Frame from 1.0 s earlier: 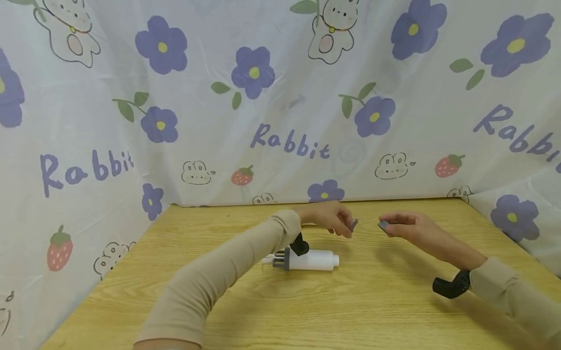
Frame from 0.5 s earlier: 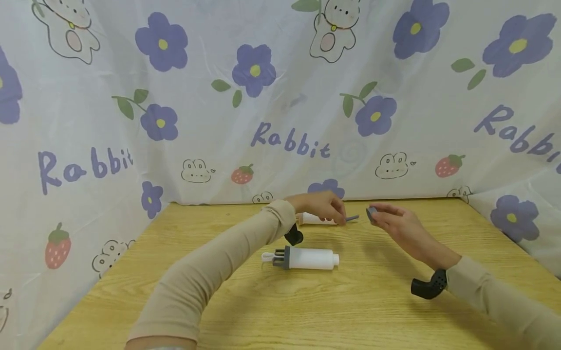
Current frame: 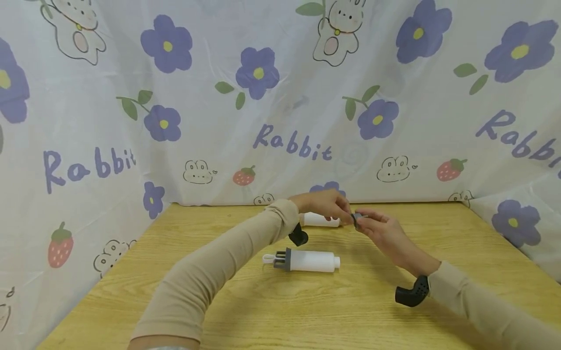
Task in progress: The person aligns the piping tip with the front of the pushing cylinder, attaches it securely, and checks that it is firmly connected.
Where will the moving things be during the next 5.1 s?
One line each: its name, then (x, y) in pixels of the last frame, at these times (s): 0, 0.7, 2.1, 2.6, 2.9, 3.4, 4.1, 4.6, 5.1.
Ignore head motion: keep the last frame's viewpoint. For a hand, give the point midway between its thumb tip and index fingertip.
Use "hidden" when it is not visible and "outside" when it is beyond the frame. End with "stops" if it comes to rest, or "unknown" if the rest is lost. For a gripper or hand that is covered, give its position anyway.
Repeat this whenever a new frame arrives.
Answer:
white cylinder with grey plunger end: (309, 261) (309, 261) (309, 261) (309, 261) (309, 261) (309, 261) (311, 260) (314, 245) (318, 238)
grey screw cap: (357, 220) (357, 219) (363, 226) (361, 227) (363, 229) (361, 233) (357, 235) (354, 235) (349, 237)
left hand: (341, 221) (344, 217) (290, 212) (273, 224) (273, 234) (282, 248) (287, 255) (289, 240) (291, 233)
right hand: (348, 213) (349, 214) (355, 219) (353, 221) (355, 223) (353, 227) (348, 230) (346, 229) (338, 232)

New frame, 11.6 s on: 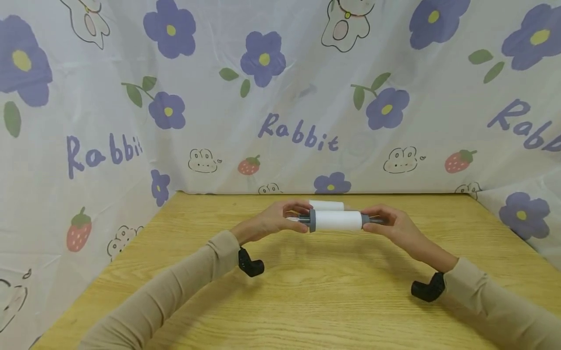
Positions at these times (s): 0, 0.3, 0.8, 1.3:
white cylinder with grey plunger end: (335, 221) (335, 221) (332, 233) (329, 240)
grey screw cap: (366, 220) (365, 220) (361, 233) (357, 242)
thin grey piping tip: (376, 220) (376, 221) (369, 233) hidden
left hand: (301, 217) (303, 218) (301, 228) (299, 236)
right hand: (353, 219) (353, 220) (348, 232) (345, 240)

